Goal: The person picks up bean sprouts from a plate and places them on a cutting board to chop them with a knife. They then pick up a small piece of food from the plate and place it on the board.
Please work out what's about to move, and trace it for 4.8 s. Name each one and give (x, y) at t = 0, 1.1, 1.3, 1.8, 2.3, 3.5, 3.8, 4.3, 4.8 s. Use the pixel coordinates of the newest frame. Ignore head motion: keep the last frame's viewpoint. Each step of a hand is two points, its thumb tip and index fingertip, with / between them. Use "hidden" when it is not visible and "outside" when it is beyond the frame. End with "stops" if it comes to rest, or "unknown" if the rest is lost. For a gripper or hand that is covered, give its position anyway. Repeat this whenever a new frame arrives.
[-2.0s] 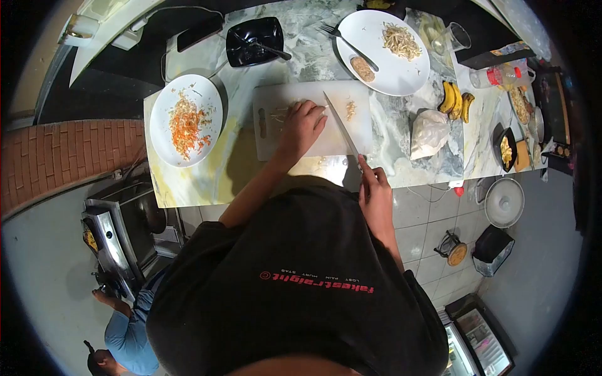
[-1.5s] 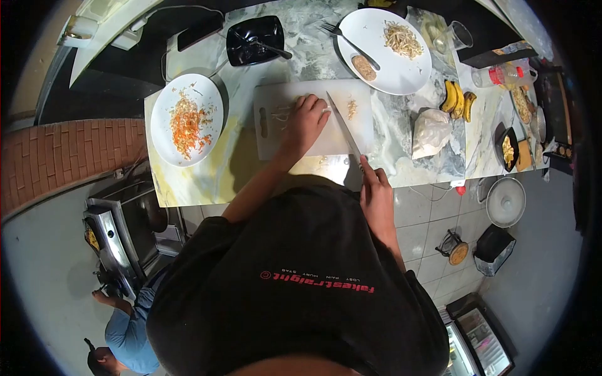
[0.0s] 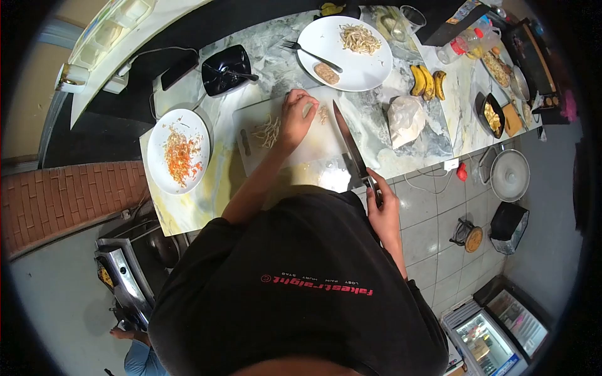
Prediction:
large kitchen knife: (357, 155) (375, 129) (374, 122) (375, 110) (369, 105) (327, 136) (341, 132) (336, 123) (342, 137)
white bean sprout: hidden hidden (343, 27) (337, 27) (324, 28) (267, 85) (285, 86) (289, 92) (308, 116)
left hand: (316, 108)/(315, 105) (332, 30)/(334, 25) (338, 27)/(344, 25) (333, 29)/(331, 27) (321, 26)/(325, 20) (257, 89)/(268, 82) (274, 87)/(282, 83) (285, 94)/(289, 90) (306, 118)/(309, 112)
right hand: (371, 191)/(370, 173) (382, 169)/(384, 158) (382, 162)/(385, 149) (387, 148)/(388, 134) (381, 145)/(382, 130) (337, 175)/(339, 160) (351, 170)/(352, 155) (347, 160)/(348, 144) (354, 173)/(355, 159)

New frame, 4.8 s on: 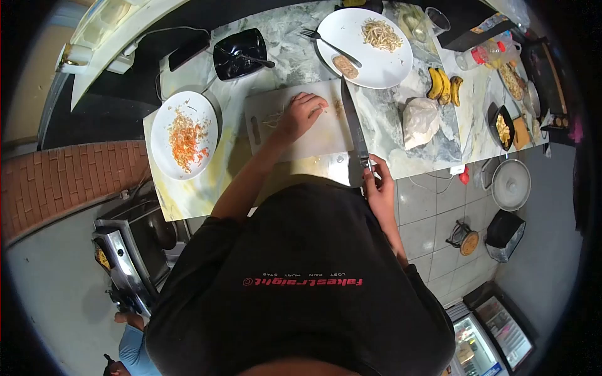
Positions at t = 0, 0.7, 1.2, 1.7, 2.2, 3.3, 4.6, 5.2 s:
large kitchen knife: (357, 134) (347, 139) (348, 141) (340, 138) (336, 137) (349, 135) (338, 137) (348, 139)
white bean sprout: (324, 109) (306, 113) (314, 110) (311, 113) (311, 112) (317, 110) (314, 102) (311, 108)
left hand: (321, 110)/(325, 105) (309, 119)/(310, 110) (316, 109)/(315, 106) (315, 111)/(312, 110) (316, 111)/(312, 111) (320, 112)/(315, 111) (314, 106)/(314, 104) (312, 108)/(312, 107)
right hand: (366, 172)/(368, 157) (359, 172)/(361, 157) (359, 175)/(360, 158) (355, 173)/(354, 154) (351, 170)/(349, 152) (362, 168)/(362, 151) (357, 170)/(354, 150) (362, 174)/(361, 154)

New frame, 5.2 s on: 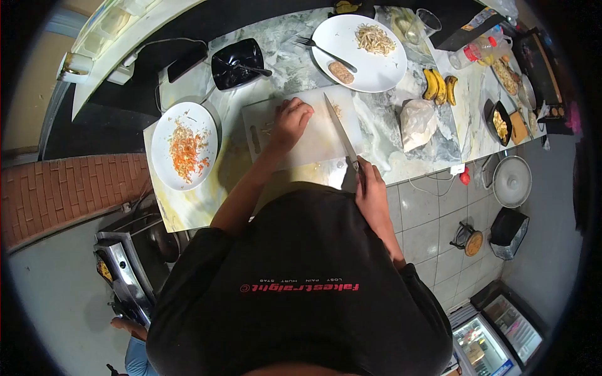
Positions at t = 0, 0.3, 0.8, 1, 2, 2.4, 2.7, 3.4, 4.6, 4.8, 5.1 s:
large kitchen knife: (347, 143) (344, 144) (346, 142) (344, 142) (344, 142) (355, 139) (376, 130) (372, 123) (350, 136) (344, 144) (337, 147)
white bean sprout: (309, 115) (306, 117) (302, 121) (302, 121) (298, 121) hidden hidden hidden hidden hidden hidden
white bean sprout: hidden hidden hidden hidden hidden hidden hidden (357, 36) (311, 110) (304, 118) (307, 117)
left hand: (310, 115)/(310, 114) (304, 116)/(307, 113) (291, 114)/(296, 108) (288, 113)/(293, 102) (295, 122)/(297, 109) (302, 98)/(298, 89) (343, 48)/(341, 42) (359, 37)/(358, 34) (309, 111)/(311, 109) (306, 119)/(308, 115) (306, 122)/(305, 116)
right hand: (362, 177)/(360, 158) (359, 177)/(357, 159) (362, 174)/(361, 158) (360, 175)/(359, 158) (365, 171)/(362, 154) (365, 168)/(367, 161) (380, 167)/(380, 160) (378, 155)/(377, 149) (360, 169)/(362, 156) (358, 178)/(360, 158) (358, 180)/(354, 158)

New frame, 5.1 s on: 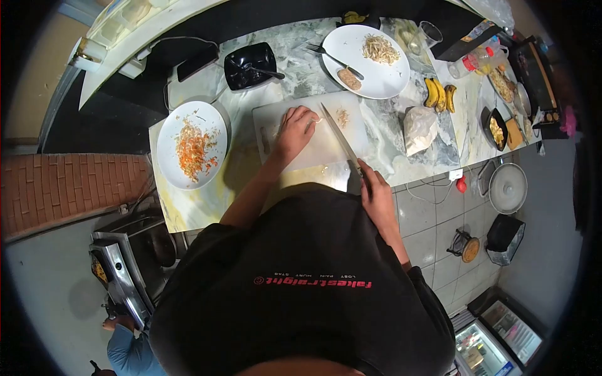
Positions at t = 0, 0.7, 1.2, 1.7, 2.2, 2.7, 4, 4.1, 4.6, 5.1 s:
large kitchen knife: (346, 149) (343, 146) (350, 143) (355, 145) (368, 147) (372, 145) (359, 123) (360, 124) (339, 146) (341, 145)
left hand: (316, 125)/(315, 119) (318, 124)/(317, 119) (317, 124)/(315, 120) (316, 127)/(313, 120) (345, 113)/(338, 104) (334, 110)/(332, 104) (298, 155)/(291, 142) (300, 155)/(292, 142) (299, 156)/(293, 141) (322, 147)/(320, 124)
right hand: (366, 181)/(362, 159) (362, 182)/(355, 156) (368, 178)/(362, 155) (370, 176)/(368, 158) (384, 172)/(373, 161) (387, 170)/(378, 158) (374, 149)/(372, 130) (375, 149)/(376, 130) (355, 173)/(355, 158) (351, 177)/(353, 164)

